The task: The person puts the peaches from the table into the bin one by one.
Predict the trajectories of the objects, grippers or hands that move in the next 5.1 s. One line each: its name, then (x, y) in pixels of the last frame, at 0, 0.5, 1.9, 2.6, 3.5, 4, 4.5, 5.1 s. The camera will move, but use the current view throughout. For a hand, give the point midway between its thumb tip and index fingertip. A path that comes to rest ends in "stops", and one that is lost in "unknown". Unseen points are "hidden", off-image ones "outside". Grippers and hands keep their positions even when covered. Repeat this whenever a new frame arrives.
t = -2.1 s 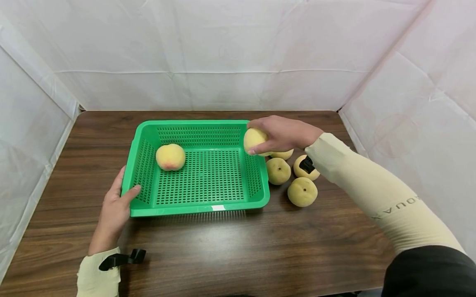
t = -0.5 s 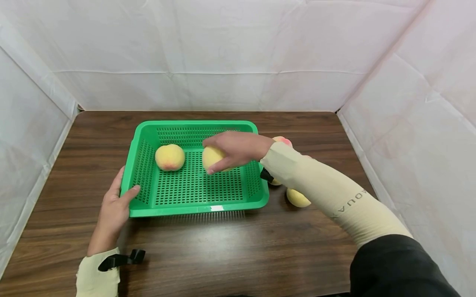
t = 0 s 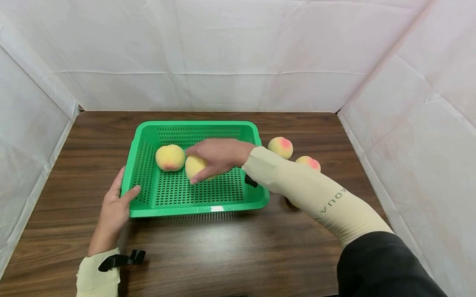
yellow peach: (198, 167) (185, 174) (167, 189) stops
right hand: (194, 172) (182, 179) (167, 194) (163, 195) (160, 194) stops

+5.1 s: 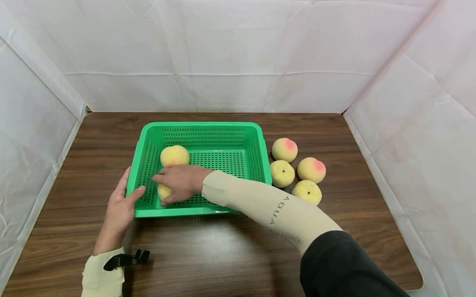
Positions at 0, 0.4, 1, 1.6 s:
right hand: (161, 192) (160, 192) (165, 187) (192, 174)

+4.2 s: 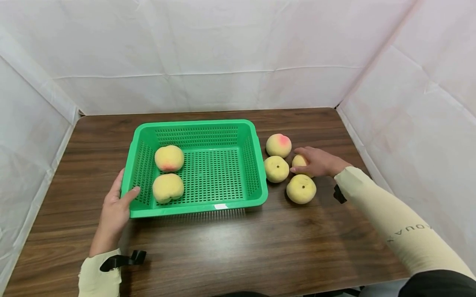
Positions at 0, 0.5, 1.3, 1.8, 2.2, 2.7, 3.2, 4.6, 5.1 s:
yellow peach with pink tip: (305, 165) (305, 165) (306, 163) (309, 161) (310, 160) (310, 156) (303, 154) (260, 147) (245, 146)
right hand: (292, 161) (293, 162) (295, 160) (299, 157) (299, 156) (299, 154) (292, 152) (252, 149) (239, 149)

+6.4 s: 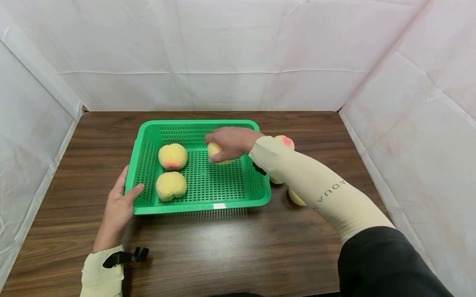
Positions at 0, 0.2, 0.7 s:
yellow peach with pink tip: (220, 152) (215, 151) (205, 150)
right hand: (214, 155) (210, 156) (200, 154)

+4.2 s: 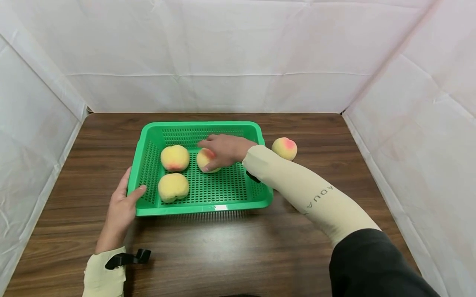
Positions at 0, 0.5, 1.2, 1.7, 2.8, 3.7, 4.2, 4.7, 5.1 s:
yellow peach with dark stem spot: (305, 193) (305, 193) (305, 193) (305, 193) (305, 192) (308, 191) (312, 185) (308, 180) (303, 175)
right hand: (204, 157) (212, 161) (247, 162) (288, 159) (294, 187) (299, 187) (304, 182) (300, 178) (295, 174)

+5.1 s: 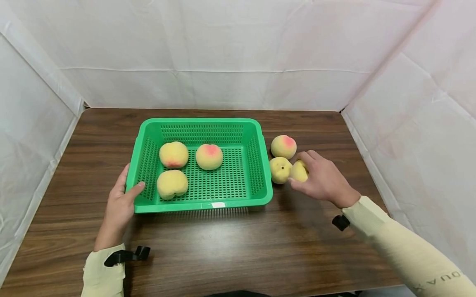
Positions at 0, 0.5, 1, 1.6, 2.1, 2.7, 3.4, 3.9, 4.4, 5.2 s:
yellow peach with dark stem spot: (303, 173) (296, 170) (282, 169) (260, 169) (243, 170) (228, 170) (210, 174) (205, 177) (205, 178) (206, 184)
right hand: (294, 172) (287, 169) (274, 169) (253, 169) (237, 170) (223, 172) (206, 176) (200, 177) (198, 178) (200, 188)

